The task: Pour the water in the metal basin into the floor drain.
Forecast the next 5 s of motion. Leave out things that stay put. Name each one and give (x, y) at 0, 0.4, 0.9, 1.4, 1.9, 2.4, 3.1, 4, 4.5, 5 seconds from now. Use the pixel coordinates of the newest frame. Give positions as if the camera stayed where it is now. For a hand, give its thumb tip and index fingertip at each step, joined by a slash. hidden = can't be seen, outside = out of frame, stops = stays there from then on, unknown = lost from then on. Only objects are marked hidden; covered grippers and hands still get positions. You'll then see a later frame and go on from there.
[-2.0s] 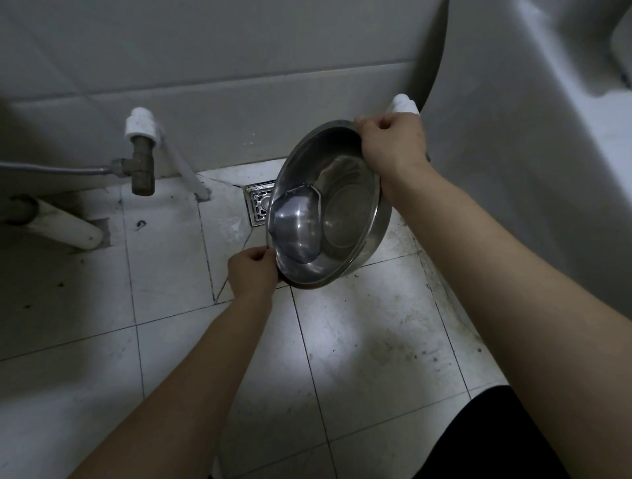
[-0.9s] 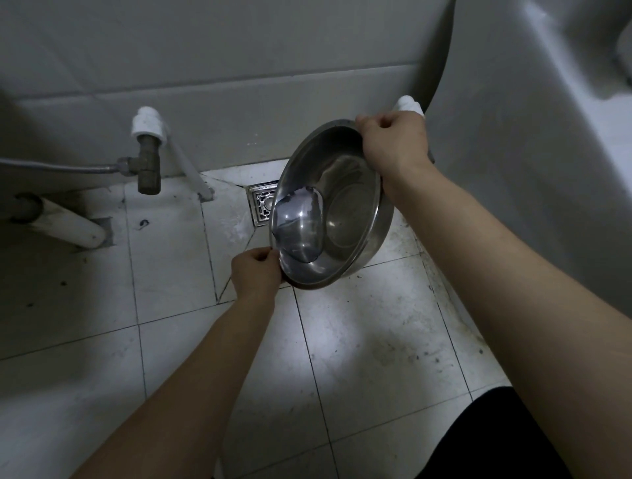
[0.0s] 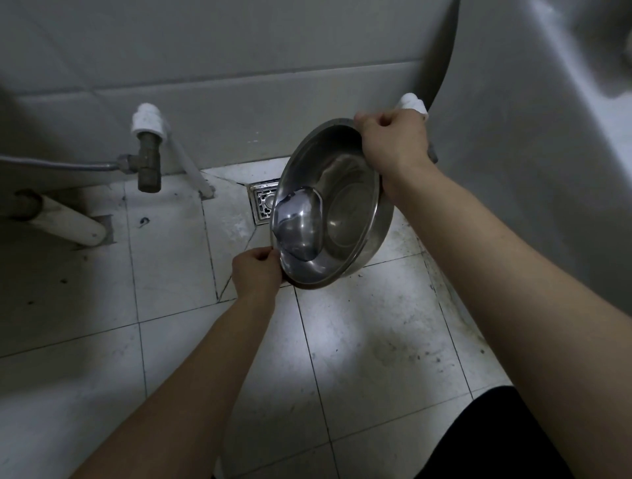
left hand: (275, 255)/(279, 249) (274, 254)/(278, 249) (274, 257)/(280, 251) (275, 258)/(278, 252) (276, 259)/(284, 255) (278, 258)/(286, 254) (280, 260)/(286, 255) (281, 262)/(286, 256) stops
right hand: (361, 112)/(372, 130) (357, 111)/(353, 136) (354, 113)/(351, 136) (352, 113)/(349, 137) (349, 112)/(345, 138) (350, 112)/(348, 136) (346, 111)/(344, 133) (340, 110)/(337, 136) stops

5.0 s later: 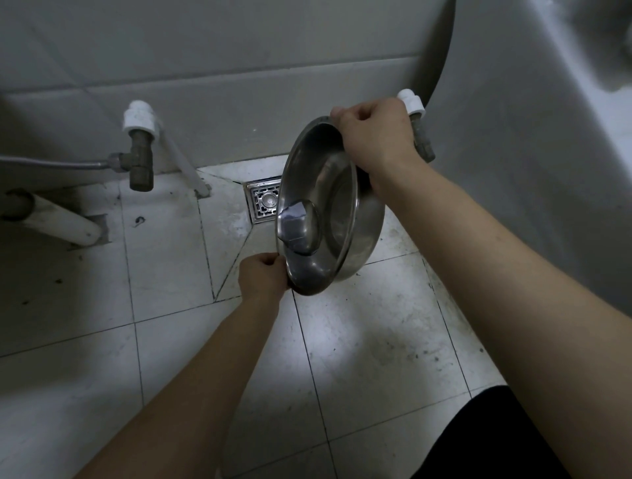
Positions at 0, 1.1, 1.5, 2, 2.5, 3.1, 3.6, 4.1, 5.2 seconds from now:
left hand: (281, 262)/(287, 258) (282, 265)/(290, 260) (284, 263)/(294, 261) (285, 265)/(296, 260) (288, 264)/(299, 260) (286, 266)/(299, 264) (287, 264)/(298, 261) (288, 267)/(301, 263) (285, 269)/(301, 268)
right hand: (334, 106)/(334, 133) (334, 104)/(337, 136) (333, 101)/(335, 129) (334, 101)/(336, 131) (334, 99)/(339, 131) (324, 103)/(334, 132) (322, 100)/(332, 134) (314, 100)/(323, 124) (295, 104)/(304, 129)

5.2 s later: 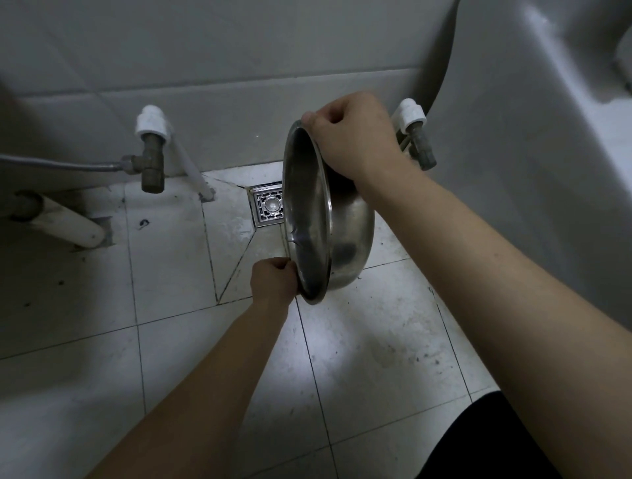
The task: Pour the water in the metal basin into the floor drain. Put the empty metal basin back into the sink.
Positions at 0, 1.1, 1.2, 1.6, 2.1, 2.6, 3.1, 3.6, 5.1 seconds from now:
stainless steel basin: (327, 214) (322, 213) (322, 213) (323, 214) (312, 216) (307, 211) (304, 194) (326, 165) hidden
left hand: (289, 272)/(305, 270) (286, 270)/(295, 266) (285, 270)/(294, 266) (272, 270)/(285, 266) (249, 259)/(259, 250) (228, 229)/(233, 219) (210, 184)/(207, 176) (195, 135)/(187, 122) unknown
right hand: (305, 111)/(312, 135) (299, 112)/(308, 134) (300, 111)/(309, 133) (339, 122)/(342, 147) (365, 143)/(364, 169) (384, 159)/(376, 179) (397, 160)/(384, 178) (449, 141)/(430, 166) unknown

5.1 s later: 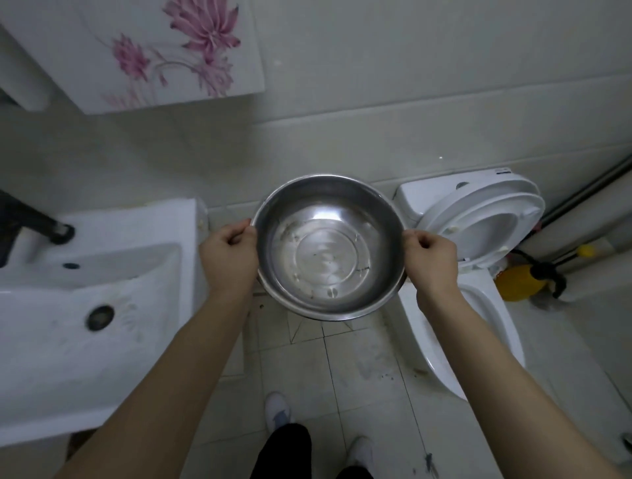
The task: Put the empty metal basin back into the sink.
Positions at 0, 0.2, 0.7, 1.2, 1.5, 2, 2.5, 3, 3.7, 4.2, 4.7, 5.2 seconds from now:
stainless steel basin: (329, 248) (310, 246) (220, 247) (41, 234) outside outside outside outside outside outside outside outside
left hand: (253, 225)/(250, 218) (220, 228)/(220, 221) (82, 220)/(86, 207) outside outside outside outside outside outside outside outside outside
right hand: (407, 230)/(398, 248) (399, 219)/(390, 243) (342, 208)/(338, 241) (198, 176)/(201, 203) (74, 149)/(91, 186) outside outside outside outside outside outside (2, 310)/(12, 325)

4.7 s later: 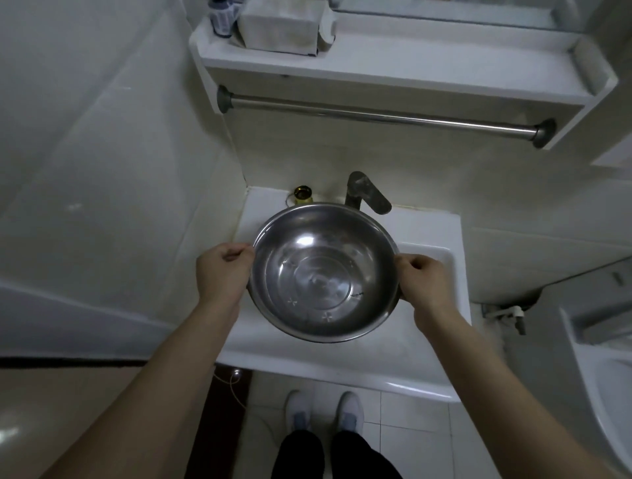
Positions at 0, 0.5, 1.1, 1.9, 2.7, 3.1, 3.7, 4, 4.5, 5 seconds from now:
stainless steel basin: (324, 273) (324, 290) (322, 304) (335, 295) stops
left hand: (251, 250)/(254, 244) (260, 265)/(259, 261) (261, 283)/(261, 277) (283, 276)/(283, 274) (290, 280)/(291, 279) (289, 287)/(291, 285) (290, 287)/(292, 286) (289, 287)/(291, 284) stops
right hand: (398, 261)/(393, 278) (392, 282)/(386, 295) (387, 299)/(376, 308) (391, 291)/(382, 294) (385, 292)/(380, 292) (384, 295)/(379, 294) (383, 295)/(378, 295) (383, 295)/(378, 294) (382, 294)/(377, 295) (381, 290)/(382, 291)

